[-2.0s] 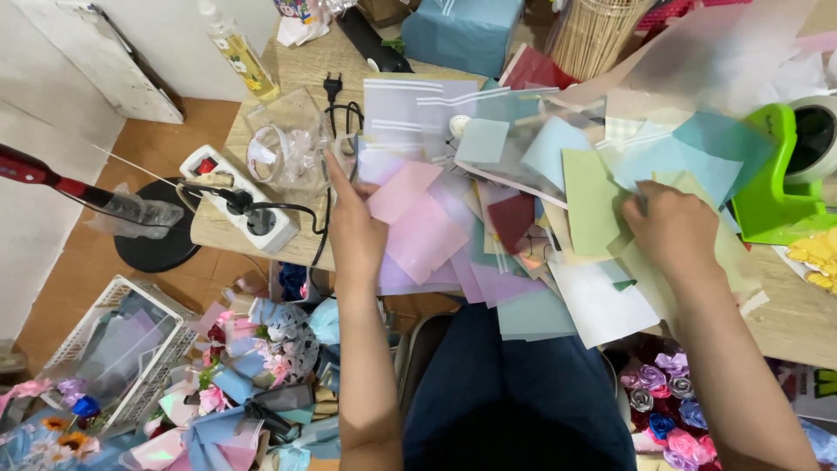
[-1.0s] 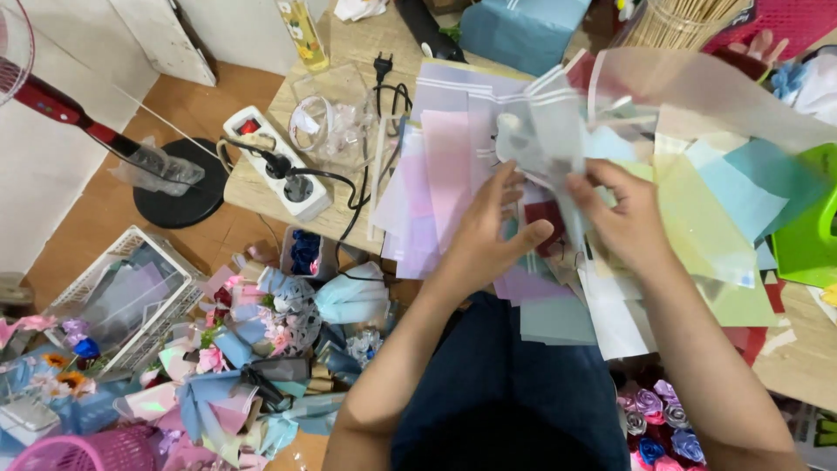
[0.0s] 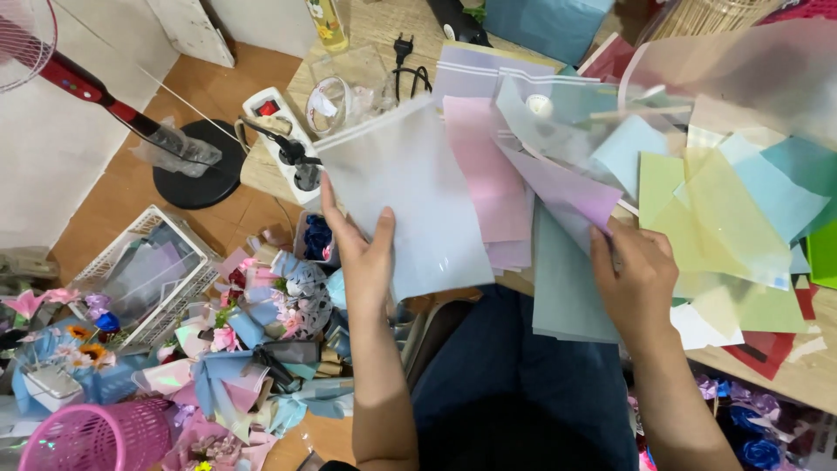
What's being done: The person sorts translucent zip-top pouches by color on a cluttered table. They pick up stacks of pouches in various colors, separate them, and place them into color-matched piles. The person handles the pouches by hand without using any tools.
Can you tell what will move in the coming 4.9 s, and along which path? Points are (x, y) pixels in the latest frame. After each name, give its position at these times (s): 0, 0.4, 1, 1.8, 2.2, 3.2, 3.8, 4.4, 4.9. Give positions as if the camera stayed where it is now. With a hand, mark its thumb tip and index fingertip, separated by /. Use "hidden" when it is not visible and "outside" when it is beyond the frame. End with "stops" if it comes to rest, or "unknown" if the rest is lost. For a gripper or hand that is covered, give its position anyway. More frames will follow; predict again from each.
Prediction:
pale blue translucent pouch: (408, 203) (382, 221) (447, 216) (437, 181) (443, 170) (438, 176) (419, 243) (484, 360) (435, 204)
long pale pink sheet: (487, 167) (487, 167) hidden hidden hidden (484, 235) (575, 175) (463, 268) (434, 285)
lilac translucent pouch stack: (556, 177) (520, 158) (476, 160) (390, 162) stops
left hand: (391, 208)/(322, 172) (354, 224)/(296, 187) (427, 198)/(442, 190) (414, 178)/(434, 174) (409, 170)/(431, 167) (401, 160)/(423, 156) (379, 231)/(352, 187) (418, 284)/(490, 341) (419, 263)/(437, 245)
right hand: (594, 235)/(593, 226) (550, 213)/(537, 205) (459, 247)/(463, 227) (505, 239)/(511, 251) (511, 221)/(519, 218) (527, 218)/(534, 222) (666, 167)/(660, 173) (532, 196)/(532, 189) (485, 320)/(491, 325)

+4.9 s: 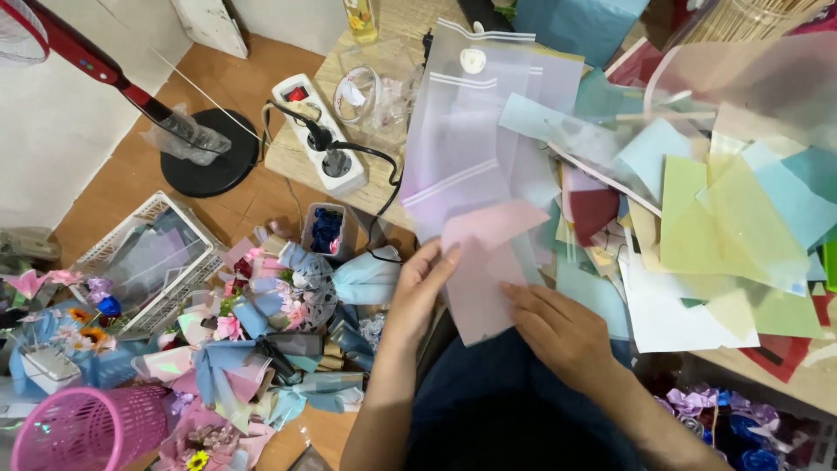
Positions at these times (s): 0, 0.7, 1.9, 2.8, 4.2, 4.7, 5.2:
pale blue translucent pouch: (464, 199) (476, 237) (489, 278) (527, 187) (612, 240) hidden hidden
long pale pink sheet: (487, 266) (473, 270) (491, 266) (479, 140) (608, 254) (543, 215) (543, 292)
small pink pouch: hidden hidden (748, 180) (593, 192) (729, 166) (633, 185) (569, 227)
dark green and multicolored sheet stack: (594, 212) (594, 212) (594, 212) (594, 212) (677, 175) (613, 220) (624, 213)
left hand: (448, 255)/(463, 239) (446, 269)/(462, 246) (452, 275)/(456, 272) (495, 141)/(490, 133) (572, 222)/(579, 208) (516, 201)/(498, 151) (495, 217)/(531, 209)
right hand: (513, 312)/(520, 317) (558, 221)/(544, 201) (764, 237)/(764, 226) (586, 270)/(592, 210) (688, 233)/(684, 213) (605, 253)/(618, 216) (582, 278)/(590, 239)

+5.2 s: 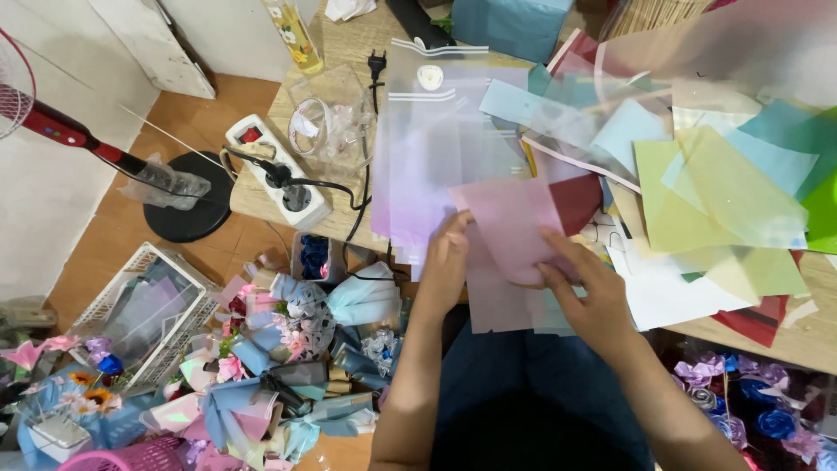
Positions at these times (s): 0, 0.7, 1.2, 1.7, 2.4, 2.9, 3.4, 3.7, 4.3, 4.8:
long pale pink sheet: (502, 294) (521, 245) (549, 293) (538, 240) (469, 190) (392, 152) (390, 157) (391, 128) stops
small pink pouch: (513, 228) (478, 239) (521, 223) (503, 160) (441, 112) (385, 72) (382, 87) (371, 87) (371, 87) hidden
lilac translucent pouch stack: (425, 157) (425, 157) (425, 157) (425, 157) (425, 157) (425, 157) (425, 157) (425, 157) (425, 157) (476, 121)
yellow translucent sheet: (743, 190) (743, 190) (743, 190) (743, 190) (743, 190) (743, 190) (743, 190) (743, 190) (725, 192) (578, 258)
dark green and multicolored sheet stack: (578, 204) (578, 204) (627, 183) (620, 184) (573, 199) stops
left hand: (446, 227)/(487, 210) (459, 234)/(464, 208) (497, 228)/(504, 203) (491, 183)/(489, 147) (432, 124)/(432, 95) (353, 84)/(377, 73) (367, 85)/(362, 65) (504, 181)/(512, 157) (616, 314)/(614, 277) (537, 202)/(500, 171)
right hand: (547, 270)/(547, 232) (585, 261)/(568, 213) (646, 200)/(652, 219) (642, 208)/(646, 225) (557, 265)/(568, 219) (549, 268)/(569, 213) (549, 270)/(576, 208) (620, 245)/(640, 201) (714, 252)/(712, 231) (551, 304)/(575, 258)

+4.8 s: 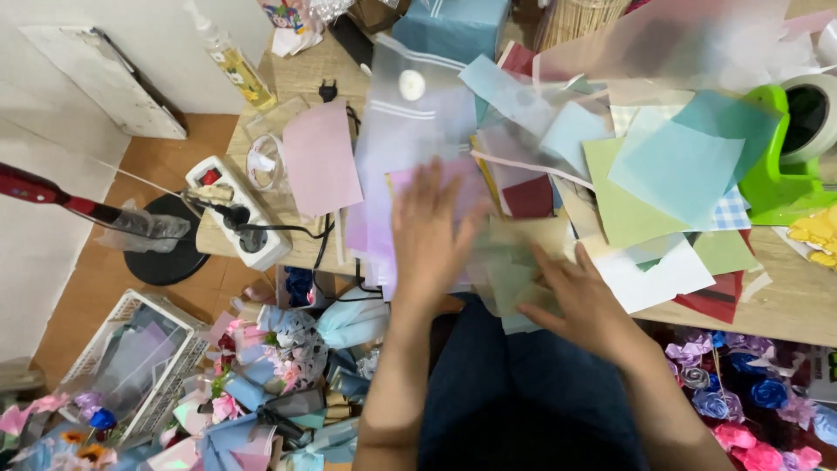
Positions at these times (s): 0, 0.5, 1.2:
long pale pink sheet: (322, 160) (400, 212) (404, 188)
yellow translucent sheet: (523, 268) (502, 263) (704, 168)
left hand: (487, 216)/(452, 189) (434, 204)/(405, 177) (414, 206)/(400, 200)
right hand: (517, 312)/(536, 264) (508, 326)/(526, 252) (645, 221)/(643, 221)

